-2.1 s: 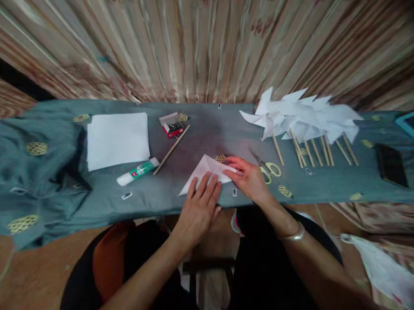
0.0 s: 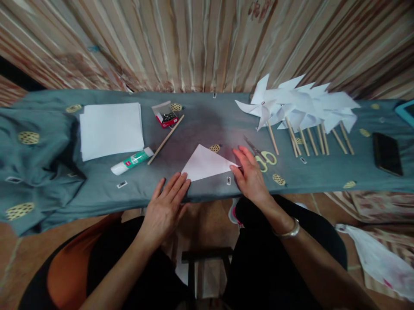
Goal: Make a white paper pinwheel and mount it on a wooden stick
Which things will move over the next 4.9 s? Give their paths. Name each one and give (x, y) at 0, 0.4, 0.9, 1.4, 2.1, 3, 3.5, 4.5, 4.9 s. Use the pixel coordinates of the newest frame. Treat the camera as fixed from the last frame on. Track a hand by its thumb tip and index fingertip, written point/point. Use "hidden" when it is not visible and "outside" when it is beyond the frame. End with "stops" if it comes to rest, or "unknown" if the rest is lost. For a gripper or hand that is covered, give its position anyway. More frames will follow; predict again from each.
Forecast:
creased white paper square: (203, 164) (203, 166) (202, 167) (225, 184) (199, 149) (196, 124) (187, 118) (185, 108) (195, 117)
scissors with pale green handles: (259, 154) (259, 154) (259, 154) (259, 154) (259, 154) (253, 155) (254, 157) (238, 180) (238, 179)
left hand: (186, 201)/(190, 182) (174, 208)/(176, 189) (174, 191)/(172, 175) (205, 204)/(191, 165) (184, 159)/(186, 163) (182, 133)/(180, 139) (174, 130)/(172, 135) (172, 125)/(171, 129) (182, 132)/(179, 138)
right hand: (233, 166)/(232, 151) (239, 165)/(233, 152) (225, 169)/(222, 163) (240, 159)/(238, 158) (228, 140)/(229, 121) (257, 155)/(253, 151) (261, 161)/(261, 154) (254, 195)/(223, 175) (251, 194)/(224, 178)

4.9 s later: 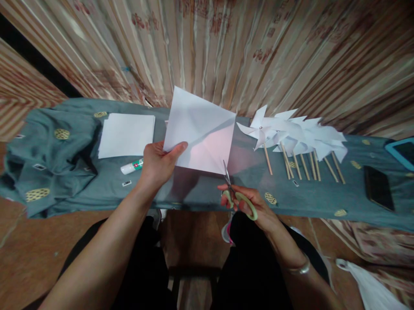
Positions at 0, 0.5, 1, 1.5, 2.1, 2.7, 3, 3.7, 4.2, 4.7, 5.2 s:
creased white paper square: (200, 134) (201, 137) (202, 138) (201, 139) (199, 141) (203, 146) (202, 146) (206, 151) stops
left hand: (188, 144)/(184, 149) (190, 147)/(184, 153) (190, 149)/(185, 154) (189, 150)/(184, 154) (188, 151)/(182, 156) (192, 155)/(187, 161) (191, 155)/(187, 160) (195, 159)/(191, 162) (196, 161)/(193, 165) stops
right hand: (238, 204)/(218, 188) (235, 204)/(217, 188) (233, 205)/(216, 190) (229, 208)/(216, 192) (225, 210)/(215, 194) (226, 210)/(215, 193) (223, 209)/(217, 193) (222, 208)/(217, 196) stops

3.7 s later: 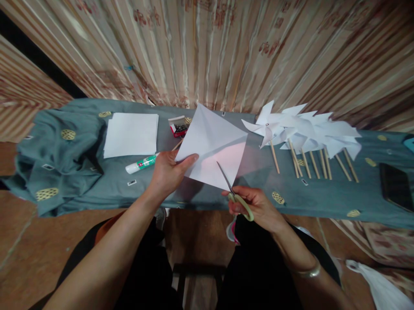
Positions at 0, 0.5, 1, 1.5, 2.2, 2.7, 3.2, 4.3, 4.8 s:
creased white paper square: (211, 149) (213, 150) (213, 151) (213, 151) (214, 152) (214, 152) (214, 153) (225, 192) (231, 164)
scissors with pale green handles: (232, 193) (232, 193) (232, 193) (233, 194) (234, 193) (234, 193) (233, 194) (257, 177) (270, 165)
left hand: (200, 158)/(195, 161) (201, 159)/(197, 163) (202, 160)/(198, 164) (201, 161)/(196, 166) (202, 162)/(198, 165) (201, 162)/(196, 166) (202, 163)/(196, 168) (211, 190)/(205, 195) (221, 180)/(209, 159)
right hand: (228, 207)/(222, 195) (229, 207)/(224, 198) (229, 207)/(223, 198) (228, 206)/(224, 198) (231, 207)/(223, 199) (231, 206)/(223, 200) (230, 206)/(224, 201) (241, 189)/(246, 169) (250, 172)/(257, 164)

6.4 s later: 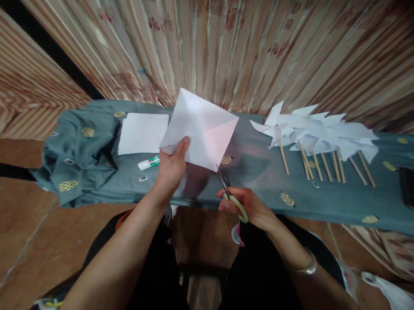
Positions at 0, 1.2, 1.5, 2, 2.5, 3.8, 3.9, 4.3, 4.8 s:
creased white paper square: (199, 131) (205, 138) (204, 137) (206, 139) (205, 139) (210, 144) (210, 144) (209, 143) (213, 147)
left hand: (189, 136)/(189, 135) (193, 140)/(192, 138) (194, 139)/(192, 138) (196, 141)/(193, 137) (194, 140)/(192, 137) (198, 146)/(197, 144) (199, 146)/(197, 144) (198, 145)/(195, 142) (203, 149)/(200, 146)

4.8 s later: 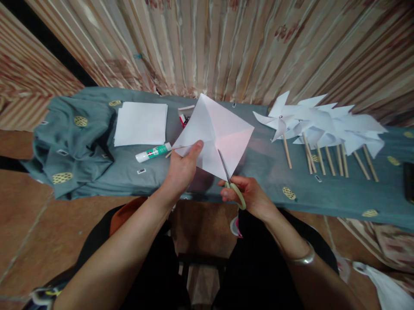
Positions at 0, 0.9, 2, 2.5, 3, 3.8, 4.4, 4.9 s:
creased white paper square: (214, 138) (216, 140) (216, 142) (198, 132) (226, 171) (226, 138) (191, 116) (202, 119)
scissors with pale green handles: (230, 181) (230, 180) (230, 181) (262, 172) (264, 158) (267, 145) (229, 179) (229, 180)
left hand: (204, 140)/(200, 137) (205, 143)/(201, 136) (205, 143)/(201, 136) (185, 134)/(180, 126) (217, 165)/(216, 161) (223, 149)/(222, 142) (177, 125)/(180, 119) (189, 127)/(191, 123)
right hand: (217, 193)/(218, 189) (217, 192)/(218, 191) (216, 192)/(221, 191) (255, 178)/(244, 175) (247, 171)/(247, 159) (246, 146)/(249, 148) (224, 188)/(216, 182) (221, 190)/(216, 185)

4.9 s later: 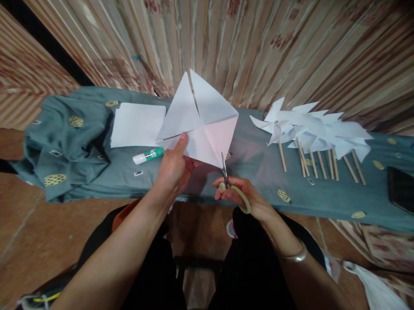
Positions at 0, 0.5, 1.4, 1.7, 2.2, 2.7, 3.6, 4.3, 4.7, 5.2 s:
creased white paper square: (201, 123) (203, 125) (201, 124) (200, 124) (200, 124) (207, 132) (206, 130) (211, 135) (210, 134) (214, 137)
left hand: (189, 131)/(191, 126) (189, 134)/(194, 129) (187, 134)/(190, 127) (187, 133)/(190, 127) (186, 133)/(189, 126) (195, 140)/(199, 137) (195, 137)/(198, 138) (200, 140)/(201, 143) (199, 142)/(201, 143) (199, 144)/(203, 144)
right hand: (220, 193)/(214, 188) (220, 193)/(214, 189) (214, 197)/(215, 192) (213, 198)/(215, 192) (213, 196)/(216, 193) (214, 194)/(216, 191) (211, 193)/(216, 191) (213, 190)/(215, 190) stops

